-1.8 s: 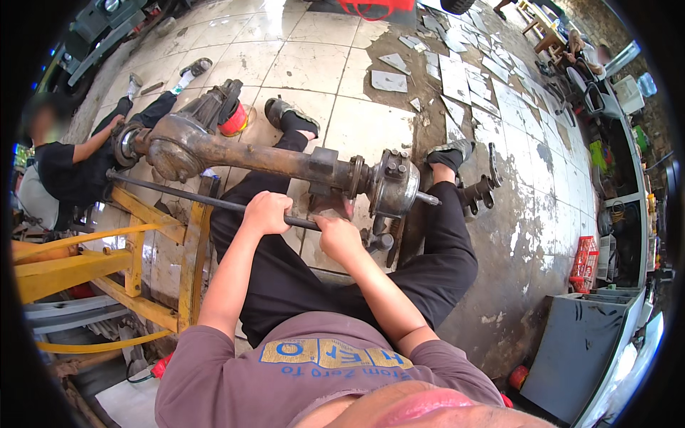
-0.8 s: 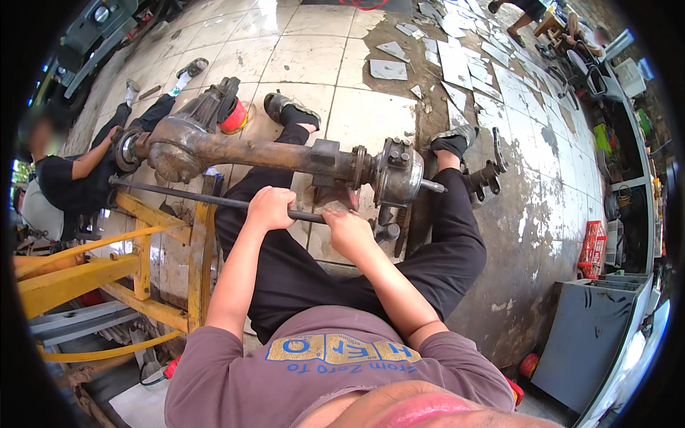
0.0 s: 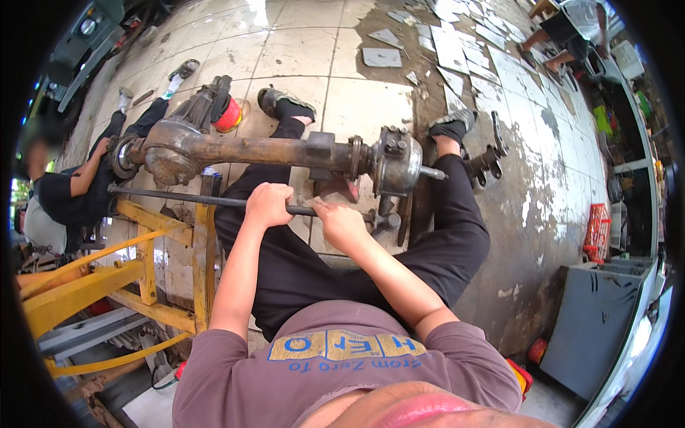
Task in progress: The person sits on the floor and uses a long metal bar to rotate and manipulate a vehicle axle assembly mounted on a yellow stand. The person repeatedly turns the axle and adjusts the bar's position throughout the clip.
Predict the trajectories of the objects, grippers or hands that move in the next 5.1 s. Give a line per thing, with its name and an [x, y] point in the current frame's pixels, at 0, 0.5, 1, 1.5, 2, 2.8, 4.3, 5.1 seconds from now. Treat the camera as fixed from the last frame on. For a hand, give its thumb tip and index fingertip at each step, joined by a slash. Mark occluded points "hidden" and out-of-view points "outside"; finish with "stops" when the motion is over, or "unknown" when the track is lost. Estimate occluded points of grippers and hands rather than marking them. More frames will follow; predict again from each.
right hand: [324, 214]/[322, 212] [326, 219]/[326, 217] [322, 219]/[323, 219] [320, 218]/[320, 216] [321, 216]/[322, 216] [333, 215]/[329, 212] [343, 217]/[331, 207] [336, 214]/[329, 209]

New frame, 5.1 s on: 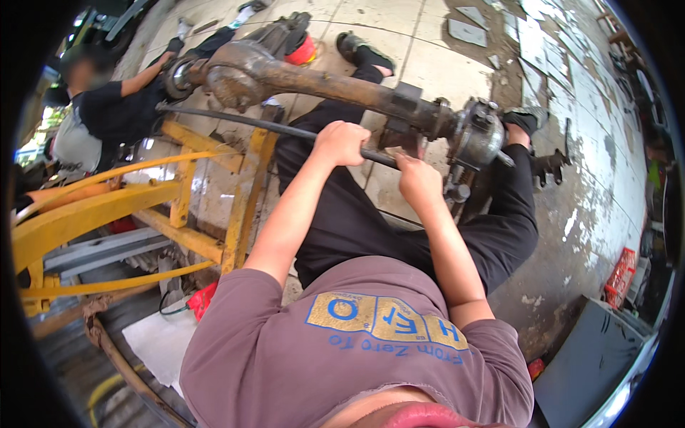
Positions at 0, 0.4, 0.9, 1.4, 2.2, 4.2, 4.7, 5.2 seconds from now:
right hand: [407, 169]/[401, 162] [411, 174]/[400, 162] [414, 175]/[398, 161] [405, 175]/[397, 154] [405, 181]/[389, 160] [381, 176]/[382, 165] [386, 177]/[387, 172] [390, 174]/[388, 165]

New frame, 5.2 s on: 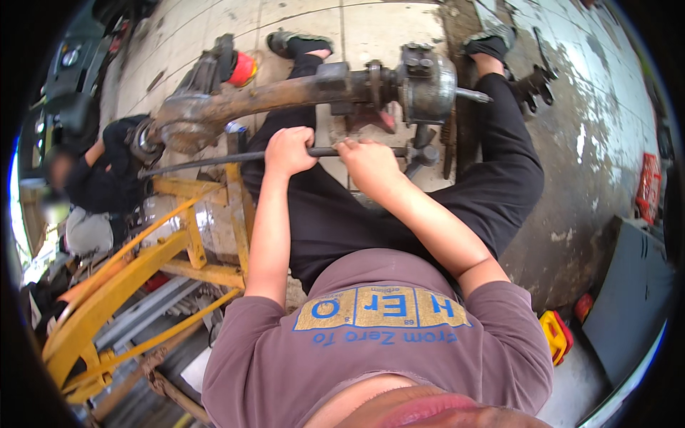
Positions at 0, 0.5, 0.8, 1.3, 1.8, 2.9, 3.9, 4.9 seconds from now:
right hand: [352, 160]/[347, 152] [371, 150]/[348, 139] [412, 116]/[398, 92] [345, 161]/[338, 144] [348, 160]/[330, 139] [354, 159]/[340, 140] [353, 155]/[345, 145] [355, 155]/[345, 145]

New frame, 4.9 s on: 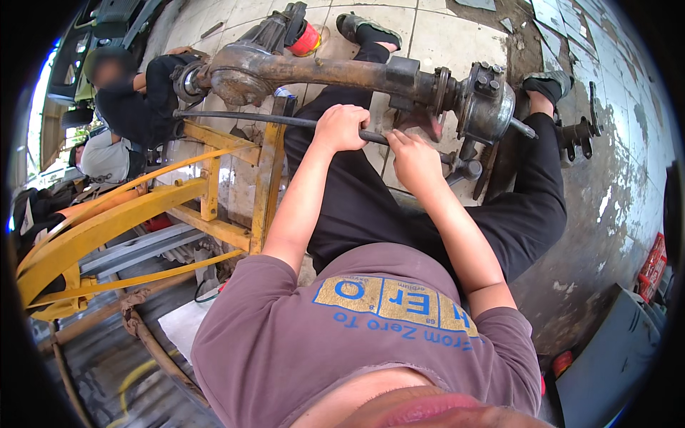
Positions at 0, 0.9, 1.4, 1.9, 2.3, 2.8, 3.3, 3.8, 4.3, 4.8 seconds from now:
small piece of sandpaper: [398, 133] [408, 131] [408, 133] [411, 134] [409, 130] [412, 129] [408, 134] [393, 136] [402, 144] [404, 146]
right hand: [399, 151]/[392, 138] [402, 154]/[399, 141] [401, 149]/[396, 126] [407, 152]/[400, 128] [405, 154]/[398, 126] [405, 147]/[397, 123] [407, 159]/[396, 137] [404, 156]/[394, 140] [409, 165]/[405, 150] [415, 165]/[399, 148]

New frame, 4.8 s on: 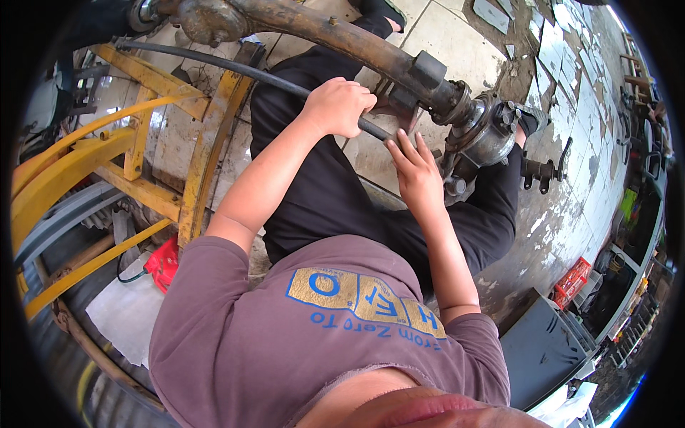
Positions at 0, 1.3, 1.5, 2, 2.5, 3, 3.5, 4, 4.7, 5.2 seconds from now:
small piece of sandpaper: [392, 140] [368, 123] [368, 122] [368, 123] [361, 119] [357, 115] [350, 117] [354, 119] [354, 120] [358, 122]
left hand: [354, 120]/[357, 112] [351, 116]/[350, 108] [348, 115]/[348, 107] stops
right hand: [397, 163]/[388, 142] [372, 156]/[381, 123] [367, 150]/[376, 120] [378, 145]/[381, 122] [395, 155]/[380, 130] [382, 144]/[371, 120] [377, 160]/[364, 131] [353, 133]/[372, 128] [355, 133]/[379, 124] [360, 137]/[381, 133]

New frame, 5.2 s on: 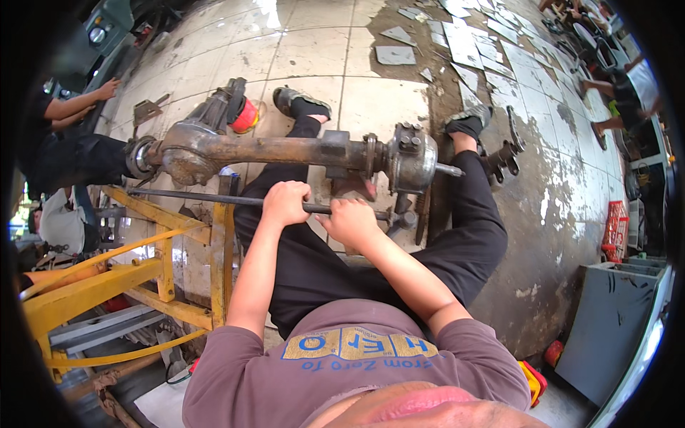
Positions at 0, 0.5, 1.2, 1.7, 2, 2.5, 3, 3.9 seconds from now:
right hand: [320, 220]/[337, 210] [324, 220]/[343, 210] [323, 223]/[343, 213] [327, 218]/[348, 212] [329, 216]/[351, 213] stops

